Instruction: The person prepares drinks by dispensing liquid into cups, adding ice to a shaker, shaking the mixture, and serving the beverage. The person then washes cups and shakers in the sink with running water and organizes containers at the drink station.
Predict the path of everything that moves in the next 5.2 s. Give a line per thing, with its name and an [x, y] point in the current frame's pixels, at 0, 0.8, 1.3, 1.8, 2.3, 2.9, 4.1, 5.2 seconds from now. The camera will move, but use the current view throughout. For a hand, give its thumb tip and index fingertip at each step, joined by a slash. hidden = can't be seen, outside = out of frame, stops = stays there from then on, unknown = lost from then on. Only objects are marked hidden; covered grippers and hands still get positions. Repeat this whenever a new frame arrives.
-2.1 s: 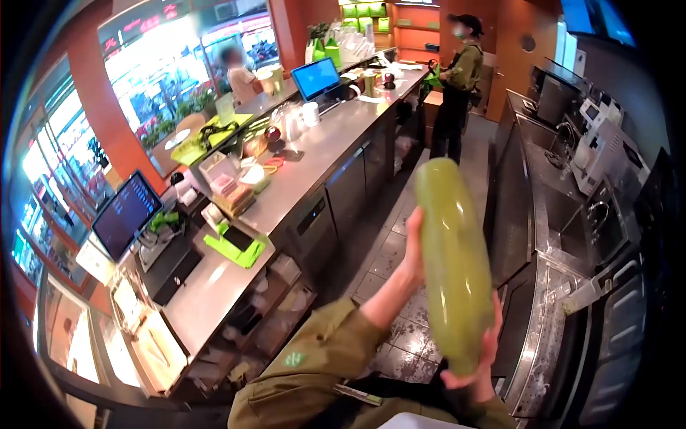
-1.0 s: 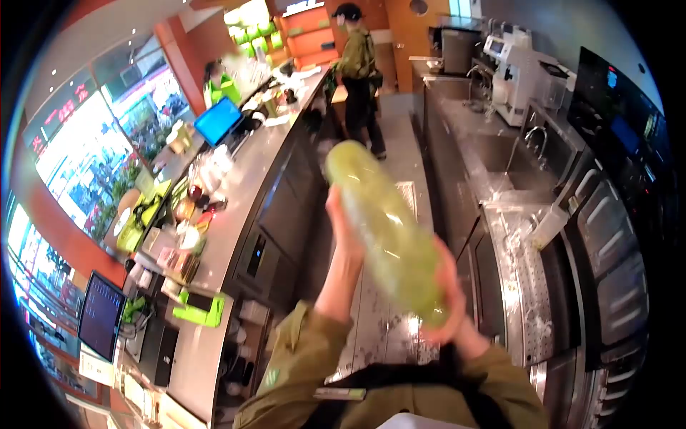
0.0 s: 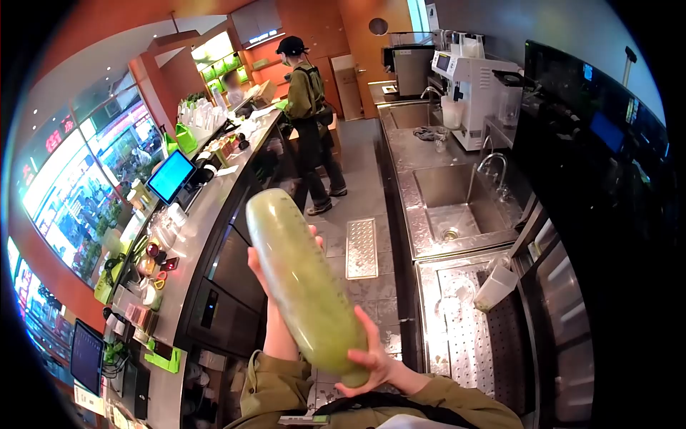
clear shaker for green drink: [304, 283] [251, 256] [231, 246] [266, 252] [313, 274] [279, 340] [386, 342] [397, 340]
clear domed shaker strainer top: [343, 356] [262, 303] [240, 293] [281, 310] [339, 294] [282, 333] [397, 320] [452, 345]
small clear shaker cap: [356, 378] [265, 321] [243, 308] [286, 330] [353, 302] [272, 318] [482, 358] hidden
clear rectangular cup: [495, 289] [495, 289] [495, 289] [495, 289] [495, 289] [495, 289] [495, 289] [466, 350]
left hand: [246, 250]/[288, 216] [234, 228]/[266, 226] [220, 219]/[244, 214] [237, 221]/[273, 208] [289, 251]/[309, 252] [295, 366]/[283, 320] [379, 358]/[388, 307] [425, 352]/[443, 333]
right hand: [337, 386]/[346, 351] [254, 339]/[255, 291] [234, 315]/[232, 273] [278, 338]/[278, 295] [319, 305]/[336, 271] [257, 318]/[285, 306] [476, 361]/[495, 347] [468, 357]/[479, 340]

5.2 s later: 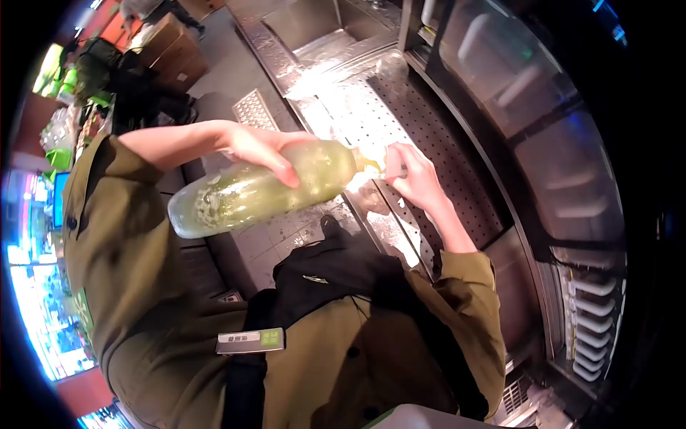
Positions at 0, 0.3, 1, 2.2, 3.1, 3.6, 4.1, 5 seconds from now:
clear shaker for green drink: [257, 191] [244, 176] [273, 101] [301, 81] [298, 85] stops
clear domed shaker strainer top: [341, 165] [328, 169] hidden [372, 151] [369, 151] [375, 144] [374, 141] [377, 134]
clear rectangular cup: [384, 168] [369, 173] [386, 174] [396, 166] [398, 167] [393, 166] [393, 164] [395, 154]
left hand: [296, 189]/[327, 155] [304, 194]/[322, 150] [358, 156]/[368, 138] [372, 142]/[394, 132] [370, 141]/[395, 133] [360, 139]/[395, 132] [336, 123]/[408, 129] [328, 136]/[405, 123]
right hand: [389, 176]/[393, 149] [376, 186]/[381, 159] [371, 184]/[389, 160] [383, 179]/[402, 161] [384, 178]/[401, 158] [386, 179]/[399, 162] [384, 179]/[400, 154] [394, 170]/[403, 141]

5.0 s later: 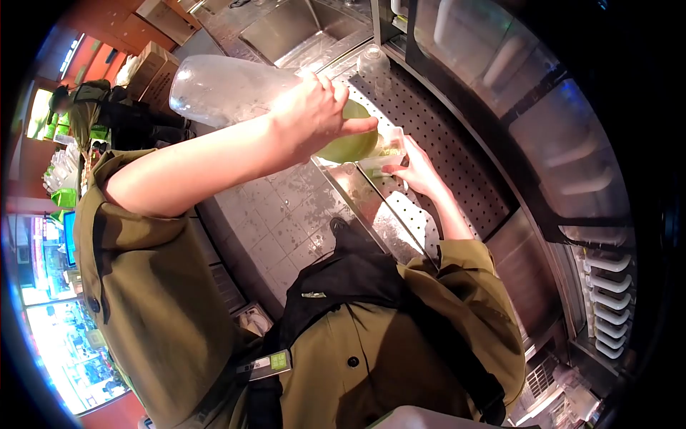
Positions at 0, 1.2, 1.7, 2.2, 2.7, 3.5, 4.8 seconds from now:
clear shaker for green drink: [263, 104] [263, 104] [262, 109] [255, 115] [183, 169] [93, 224] [96, 187]
clear domed shaker strainer top: [355, 137] [354, 138] [353, 137] [350, 141] [288, 165] [115, 200] [100, 194]
clear rectangular cup: [384, 152] [385, 154] [386, 153] [384, 155] [338, 176] [134, 188] [96, 163]
left hand: [306, 148]/[381, 121] [300, 152]/[379, 120] [298, 150]/[377, 120] [293, 163]/[373, 124] [225, 194]/[290, 142] [107, 227]/[104, 192] [97, 180]/[91, 203]
right hand: [384, 169]/[390, 138] [383, 165]/[389, 132] [382, 165]/[387, 132] [379, 166]/[385, 134] [335, 186]/[337, 150] [135, 194]/[131, 179] [94, 163]/[93, 160]

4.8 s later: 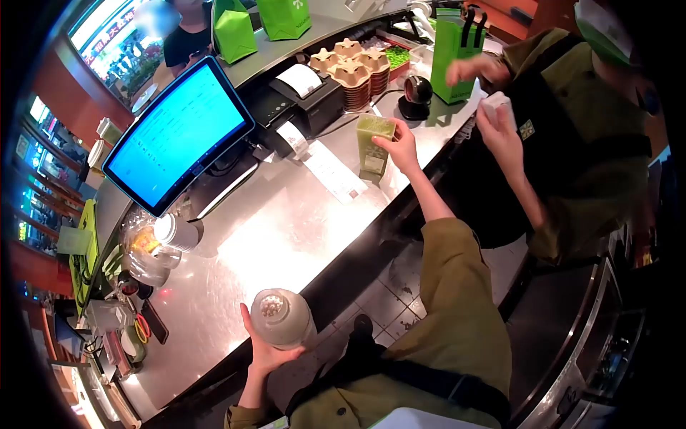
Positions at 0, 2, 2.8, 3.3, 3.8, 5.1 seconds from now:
clear shaker for green drink: [285, 323] outside outside outside hidden hidden
clear domed shaker strainer top: [275, 311] outside outside outside outside hidden
left hand: [306, 351]/[236, 303] outside outside outside outside outside
right hand: [374, 139]/[384, 123] outside unknown

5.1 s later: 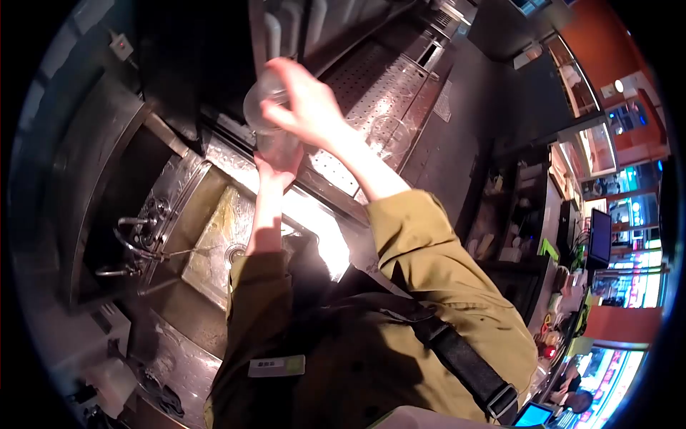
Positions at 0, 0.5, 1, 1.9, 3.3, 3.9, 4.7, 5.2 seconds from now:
clear shaker for green drink: [278, 139] [290, 117] [298, 105] stops
clear domed shaker strainer top: [267, 104] [276, 92] [292, 83] stops
clear shaker with pink contents: hidden hidden hidden outside [442, 30] [424, 41] [420, 38] [425, 41]
clear domed shaker lid with cap: [299, 113] [299, 113] [305, 112] [465, 22] [428, 76] stops
metal ice scoop: hidden hidden hidden hidden hidden [371, 49] [380, 62] [411, 9]
steel sliding ice bin lid: hidden hidden hidden [470, 18] [381, 35] [375, 32] stops
left hand: [253, 149]/[280, 138] [266, 144]/[285, 131] [296, 257]/[301, 248] [471, 16]/[467, 11] [443, 29]/[450, 35] [429, 37]/[421, 27] [423, 32]/[405, 24] [422, 32]/[417, 13]
right hand: [268, 106]/[278, 62] [332, 119]/[323, 105] [319, 100]/[310, 84] [463, 29]/[461, 23] [401, 44]/[394, 39] [378, 57]/[378, 58] [384, 54]/[386, 56] outside

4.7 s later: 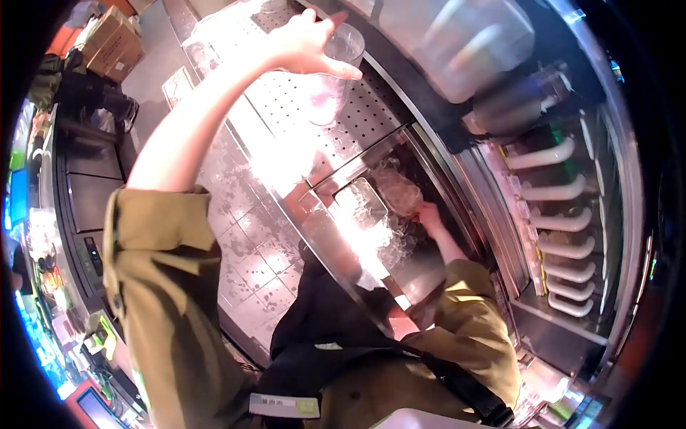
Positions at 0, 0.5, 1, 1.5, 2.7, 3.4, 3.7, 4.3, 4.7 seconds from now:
clear shaker with pink contents: [332, 73] [327, 83] [331, 76] [329, 91] [327, 73] [327, 73] [327, 73] [326, 70] [326, 66]
clear domed shaker lid with cap: [287, 163] [287, 163] [287, 163] [287, 163] [287, 163] [235, 116] [328, 10] [317, 17] [335, 14]
metal ice scoop: [399, 193] [412, 56] [422, 226] [385, 238] [433, 68] hidden hidden hidden hidden
steel sliding ice bin lid: [450, 182] [450, 182] [450, 182] [450, 182] [450, 182] [448, 192] [430, 198] [387, 173] [387, 173]
left hand: [348, 77]/[340, 16] [348, 74]/outside [336, 63]/outside [330, 71]/[326, 3] [310, 76]/[280, 19] [267, 119]/[230, 97] [347, 43]/outside [340, 60]/outside [299, 52]/[297, 46]
right hand: [414, 207]/[410, 210] [459, 64]/[457, 78] [438, 223]/[450, 230] [390, 235]/[396, 240] [483, 66]/[488, 71] [445, 214]/[457, 204] [420, 228]/[428, 228] [299, 13]/outside outside/[339, 7]

